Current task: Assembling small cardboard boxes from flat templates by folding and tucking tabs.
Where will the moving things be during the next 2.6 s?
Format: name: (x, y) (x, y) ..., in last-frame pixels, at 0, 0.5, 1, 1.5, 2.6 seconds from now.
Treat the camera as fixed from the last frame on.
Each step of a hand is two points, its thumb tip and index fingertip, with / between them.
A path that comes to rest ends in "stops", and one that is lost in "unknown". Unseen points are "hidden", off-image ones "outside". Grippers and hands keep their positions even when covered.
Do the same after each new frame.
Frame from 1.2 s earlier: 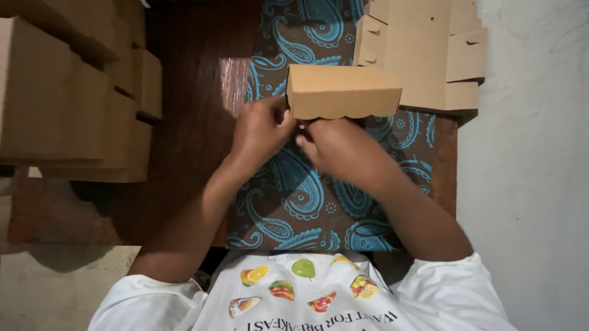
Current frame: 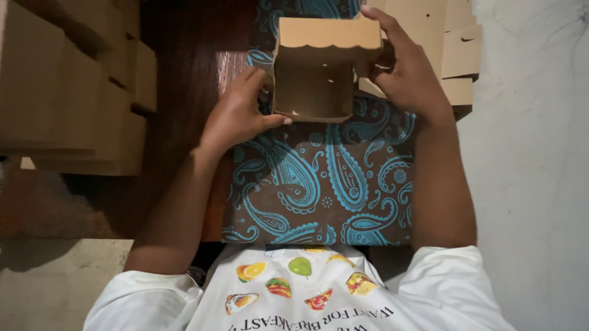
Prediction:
small brown cardboard box: (322, 70) (316, 89) stops
left hand: (288, 121)/(272, 93) (289, 114)/(263, 104) (287, 113)/(253, 103) (298, 104)/(281, 49) (300, 113)/(287, 60)
right hand: (366, 70)/(360, 11) (377, 103)/(352, 73) (368, 113)/(347, 104) (364, 120)/(343, 105) (327, 104)/(352, 64)

